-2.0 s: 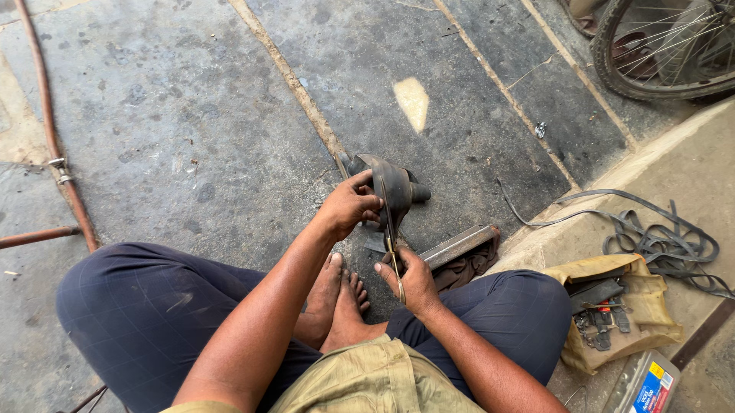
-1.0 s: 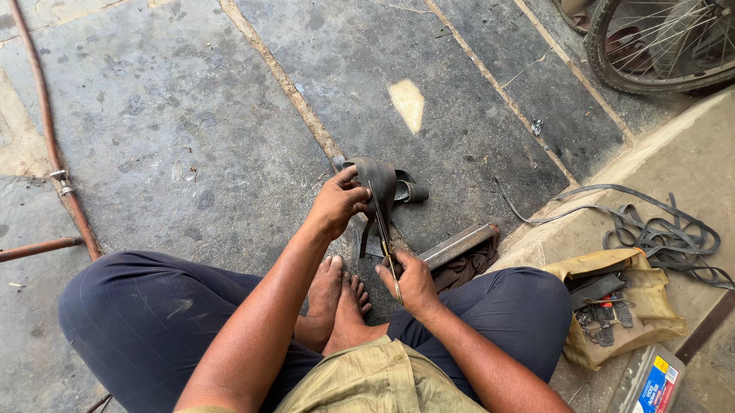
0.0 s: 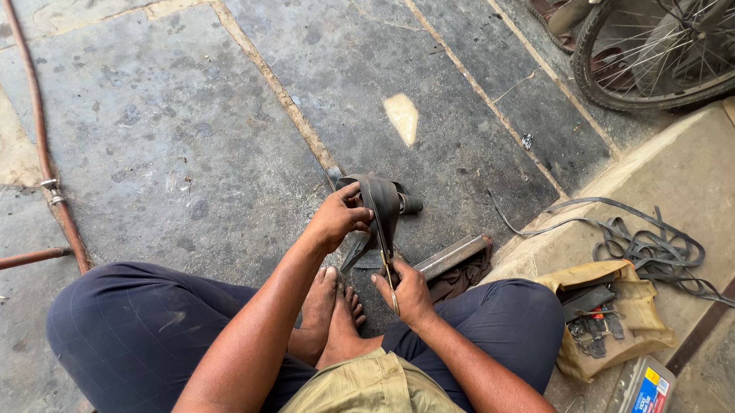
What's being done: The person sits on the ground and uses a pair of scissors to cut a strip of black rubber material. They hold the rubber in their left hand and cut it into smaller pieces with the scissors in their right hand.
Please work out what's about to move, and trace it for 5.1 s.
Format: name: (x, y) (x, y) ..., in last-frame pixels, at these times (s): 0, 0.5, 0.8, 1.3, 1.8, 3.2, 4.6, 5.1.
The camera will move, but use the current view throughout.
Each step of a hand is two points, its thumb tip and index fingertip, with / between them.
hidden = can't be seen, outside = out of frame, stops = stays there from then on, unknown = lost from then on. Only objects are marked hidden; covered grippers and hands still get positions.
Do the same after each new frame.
left hand: (371, 214)/(375, 186) (372, 217)/(376, 191) (368, 210)/(373, 189) (372, 216)/(376, 187) (373, 214)/(377, 189) (325, 264)/(322, 265) (368, 207)/(368, 187) (370, 204)/(375, 188)
right hand: (374, 278)/(383, 276) (372, 279)/(382, 271) (377, 279)/(384, 271) (375, 279)/(384, 275) (372, 279)/(384, 274) (383, 267)/(393, 277) (373, 279)/(381, 280) (376, 279)/(385, 278)

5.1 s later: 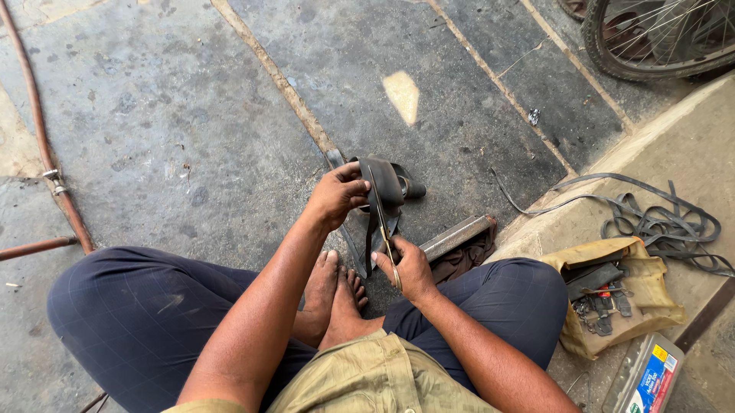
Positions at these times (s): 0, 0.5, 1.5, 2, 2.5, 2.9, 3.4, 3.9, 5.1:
left hand: (366, 182)/(372, 165) (366, 181)/(372, 166) (367, 185)/(373, 173) (366, 180)/(373, 172) (376, 191)/(378, 168) (369, 183)/(373, 170) (369, 183)/(374, 166) (375, 192)/(374, 166) (376, 194)/(378, 163)

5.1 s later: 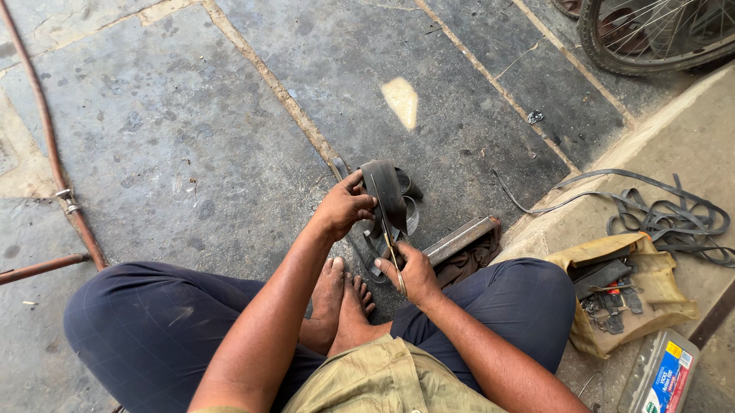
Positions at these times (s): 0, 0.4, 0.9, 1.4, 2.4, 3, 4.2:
left hand: (374, 200)/(375, 170) (364, 190)/(368, 170) (365, 196)/(366, 175) (371, 203)/(374, 176) (363, 187)/(367, 173) (366, 192)/(369, 177) (370, 195)/(373, 174)

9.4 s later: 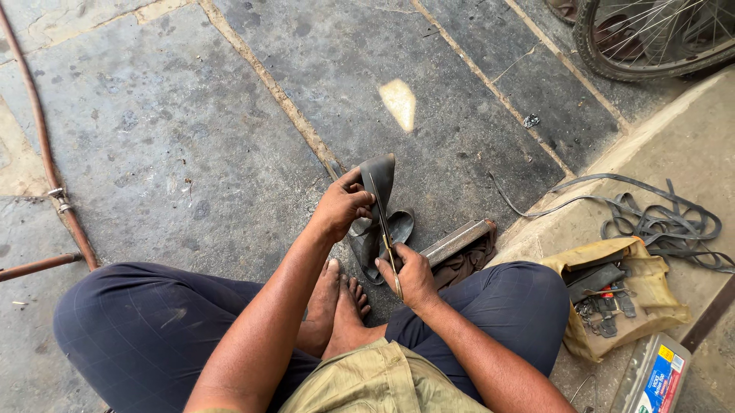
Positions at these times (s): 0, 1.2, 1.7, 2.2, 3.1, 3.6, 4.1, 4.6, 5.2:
metal scissors with brass handles: (386, 239) (380, 240) (375, 242) (372, 243) (382, 255) (377, 251) (377, 246) (377, 250) (371, 247)
black rubber inner tube piece: (380, 193) (370, 196) (379, 196) (367, 201) (364, 207) (358, 200) (361, 206) (363, 208) (369, 209)
left hand: (371, 198)/(373, 168) (360, 197)/(364, 169) (369, 207)/(370, 174) (358, 212)/(356, 174) (356, 211)/(356, 184) (354, 203)/(350, 172) (351, 204)/(353, 180) (352, 206)/(355, 187) (350, 204)/(353, 191)
right hand: (377, 261)/(386, 261) (371, 259)/(375, 242) unknown

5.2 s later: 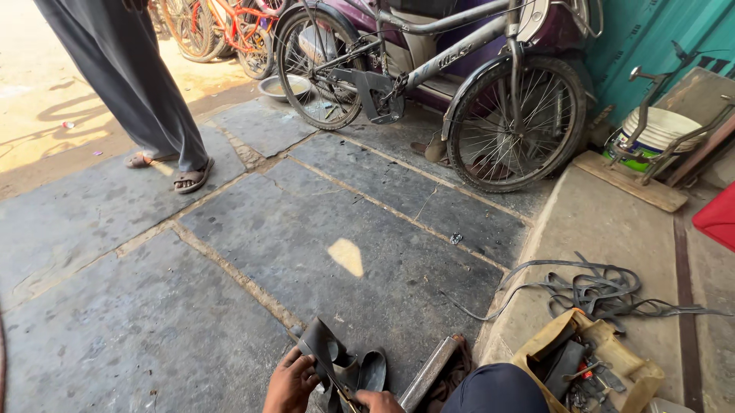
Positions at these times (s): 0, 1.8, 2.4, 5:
black rubber inner tube piece: (330, 356) (323, 347) (315, 351) (310, 353)
left hand: (310, 357)/(312, 343) (309, 354)/(302, 335) stops

